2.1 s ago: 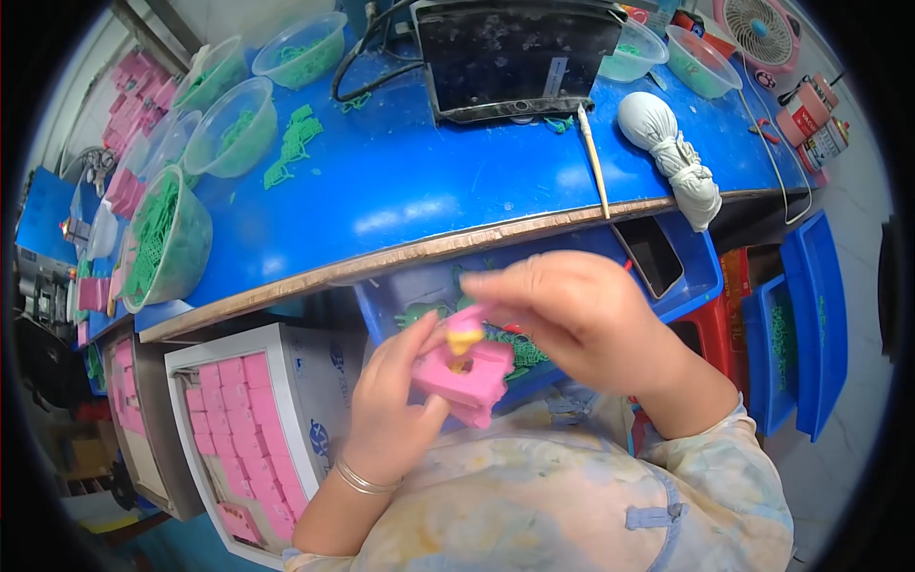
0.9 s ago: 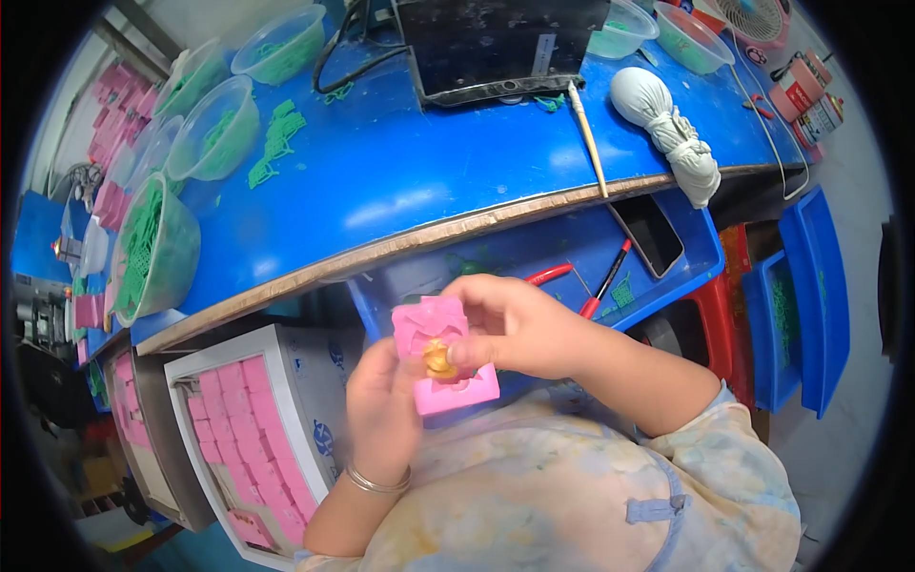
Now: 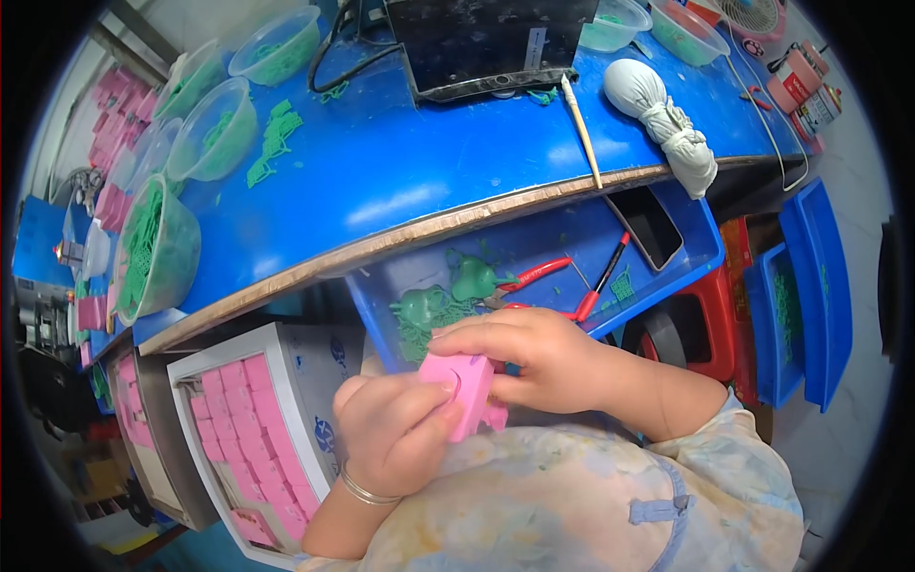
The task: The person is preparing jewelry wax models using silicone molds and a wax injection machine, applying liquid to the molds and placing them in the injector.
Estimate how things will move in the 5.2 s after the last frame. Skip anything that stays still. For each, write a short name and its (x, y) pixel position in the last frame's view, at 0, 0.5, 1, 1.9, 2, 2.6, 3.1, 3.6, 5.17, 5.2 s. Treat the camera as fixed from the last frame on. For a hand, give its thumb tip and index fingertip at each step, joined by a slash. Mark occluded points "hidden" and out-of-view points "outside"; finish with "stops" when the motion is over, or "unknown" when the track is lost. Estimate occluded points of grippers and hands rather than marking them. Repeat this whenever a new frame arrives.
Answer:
small pink silicone mold: (462, 393) (475, 414) (466, 398) (480, 378) (476, 386) (481, 376) (464, 396) (443, 378) (447, 360) (448, 361)
pink and yellow mold core: hidden hidden (454, 384) (474, 376) (475, 378) (477, 367) (459, 372) (443, 376) hidden hidden
left hand: (453, 413)/(458, 411) (469, 412)/(449, 374) (452, 397)/(441, 335) (461, 378)/(436, 349) (453, 377)/(435, 353) (461, 380)/(451, 353) (449, 392)/(441, 359) (425, 362)/(425, 334) (461, 388)/(440, 330) (461, 387)/(440, 330)
right hand: (472, 390)/(442, 345) (482, 417)/(462, 377) (473, 405)/(457, 389) (472, 392)/(451, 355) (465, 405)/(454, 368) (473, 389)/(473, 349) (465, 391)/(468, 345) (463, 397)/(476, 374) (463, 382)/(478, 330) (464, 383)/(477, 326)

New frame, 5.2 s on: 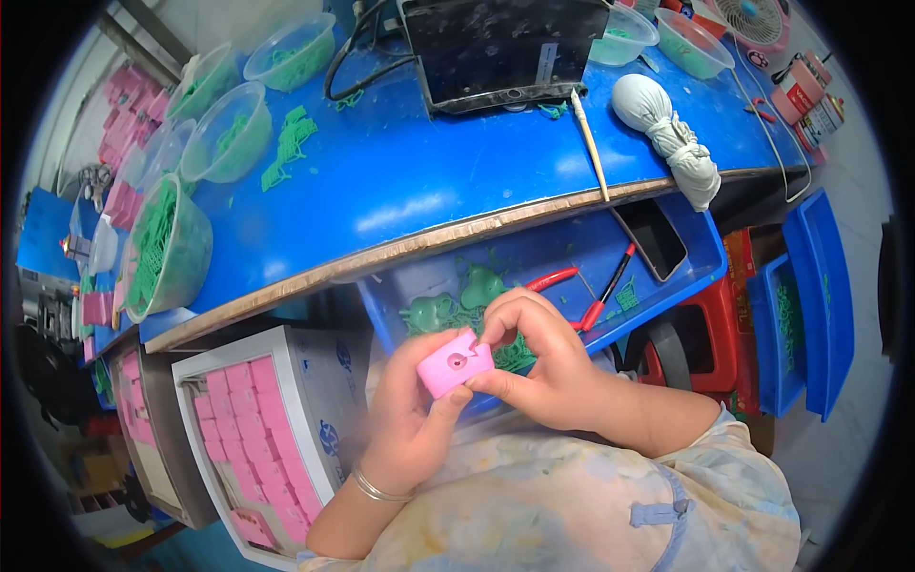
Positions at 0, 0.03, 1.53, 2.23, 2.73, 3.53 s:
small pink silicone mold: (456, 365) (457, 366) (210, 295) (417, 157) (417, 157) (426, 172)
large pink silicone mold: hidden hidden outside (475, 297) (481, 302) outside
clear plastic plate: hidden hidden (558, 79) (483, 308) (485, 322) outside
left hand: (469, 392)/(449, 336) (468, 392)/(450, 336) (205, 319)/(209, 261) (510, 381)/(482, 288) (504, 366)/(486, 312) (454, 210)/(402, 137)
right hand: (471, 387)/(486, 336) (472, 388)/(486, 333) (675, 190)/(578, 135) (557, 398)/(493, 338) (556, 408)/(508, 385) outside

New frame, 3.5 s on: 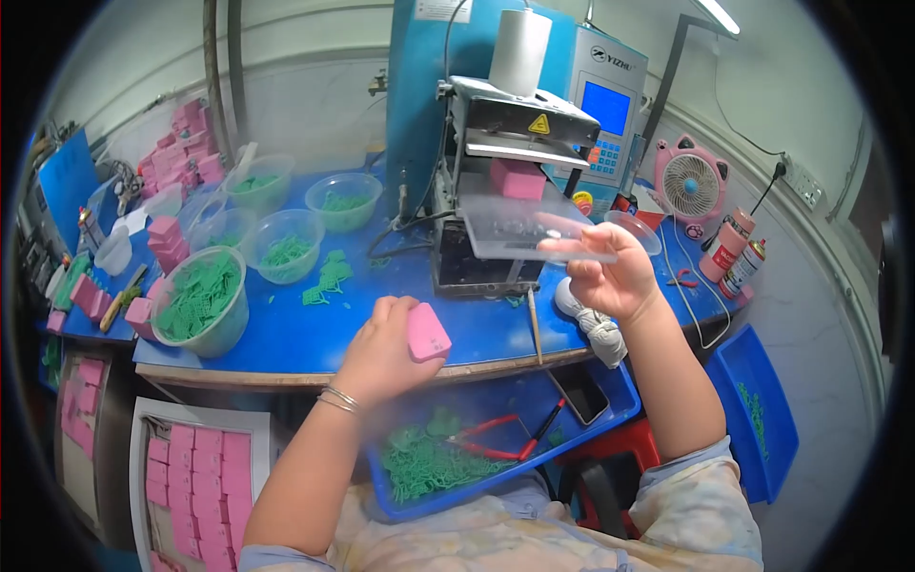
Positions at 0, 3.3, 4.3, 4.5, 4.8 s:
small pink silicone mold: hidden (146, 453) (437, 470) (420, 480) (412, 470)
left hand: (438, 361)/(413, 304) (156, 448)/(140, 436) (459, 493)/(426, 422) (456, 504)/(424, 447) (437, 479)/(423, 464)
right hand: (596, 228)/(543, 217) (568, 310)/(549, 317) (431, 451)/(405, 444) (427, 467)/(413, 466) (428, 467)/(446, 482)

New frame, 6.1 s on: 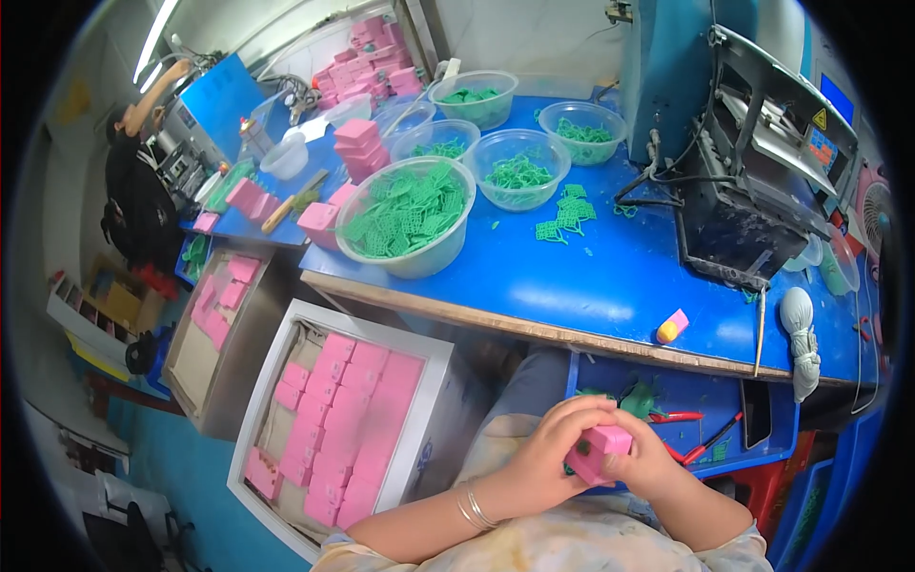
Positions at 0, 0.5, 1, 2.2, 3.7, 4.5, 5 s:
small pink silicone mold: (599, 452) (537, 414) (556, 446) (567, 444) (587, 408) (556, 411) (598, 276)
green wax model: hidden (546, 397) (563, 425) (582, 433) hidden (659, 370) (697, 390)
left hand: (607, 477)/(613, 411) (492, 381)/(560, 368) (522, 369)/(579, 406) (563, 414)/(563, 381) (594, 421)/(593, 370) (579, 431)/(561, 367) (625, 317)/(592, 249)
right hand: (599, 460)/(585, 421) (572, 459)/(542, 469) (583, 428)/(589, 403) (583, 447)/(593, 415) (616, 442)/(609, 429) (662, 389)/(659, 366) (699, 405)/(698, 404)

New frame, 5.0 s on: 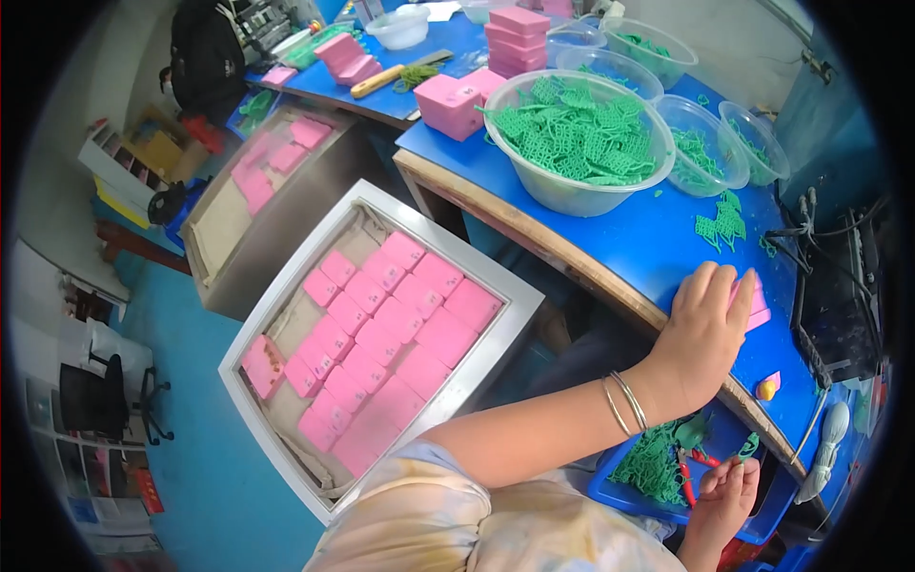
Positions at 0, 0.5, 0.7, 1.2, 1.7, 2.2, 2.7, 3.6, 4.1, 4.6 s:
green wax model: (748, 448) (711, 447) (699, 482) (697, 472) (665, 455) (671, 489) (676, 481) hidden hidden hidden
left hand: (742, 353)/(754, 274) (699, 472)/(709, 451) (684, 483)/(711, 464) (687, 485)/(697, 472) (670, 474)/(671, 460) (660, 501)/(682, 470) (669, 493)/(680, 462) (666, 459)/(659, 433) (719, 438)/(737, 422) (613, 40)/(598, 23)
right hand: (743, 463)/(742, 461) (710, 463)/(709, 462) (699, 468)/(697, 469) (692, 485)/(679, 492) (696, 468)/(700, 450) (672, 499)/(685, 491) (675, 493)/(690, 481) (716, 471)/(729, 467) (735, 467)/(767, 449) (793, 427)/(807, 411)

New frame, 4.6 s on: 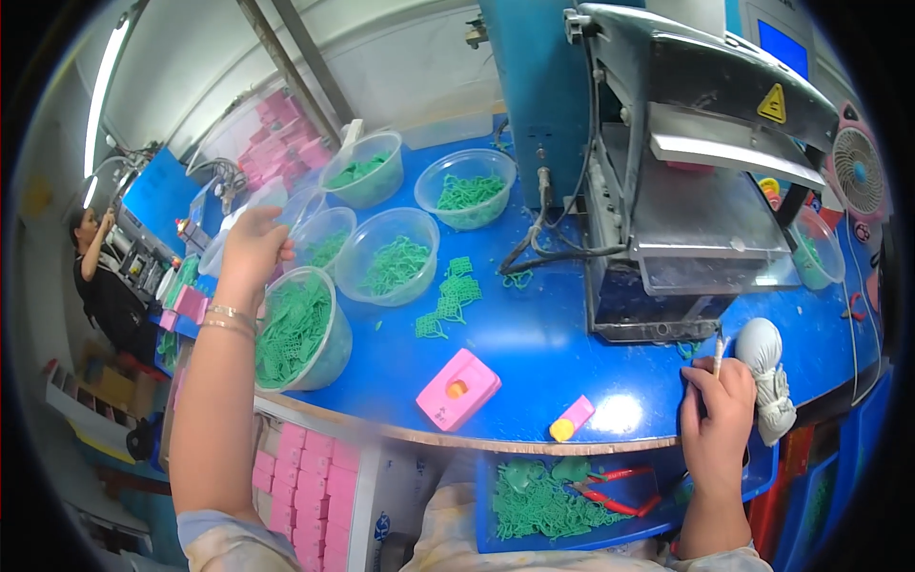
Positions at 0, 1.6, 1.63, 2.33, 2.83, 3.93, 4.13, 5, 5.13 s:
small pink silicone mold: (457, 389) (528, 544) (531, 545) (533, 568) (512, 561) (531, 536) (517, 540) (522, 542) (522, 547)
pink and yellow mold core: (570, 419) (543, 510) (525, 520) (531, 547) hidden hidden hidden hidden hidden
left hand: (289, 230)/(283, 214) (524, 531)/(516, 506) (528, 534)/(522, 512) (544, 559)/(546, 517) (512, 544)/(511, 512) (526, 538)/(537, 505) (512, 532)/(520, 507) (513, 537)/(515, 501) (522, 536)/(519, 511)
right hand: (690, 396)/(695, 371) (571, 502)/(575, 494) (562, 505)/(564, 499) (558, 539)/(556, 530) (527, 537)/(540, 529) (540, 505)/(542, 507) (528, 518)/(534, 518) (529, 536)/(536, 516) (532, 541)/(547, 525)

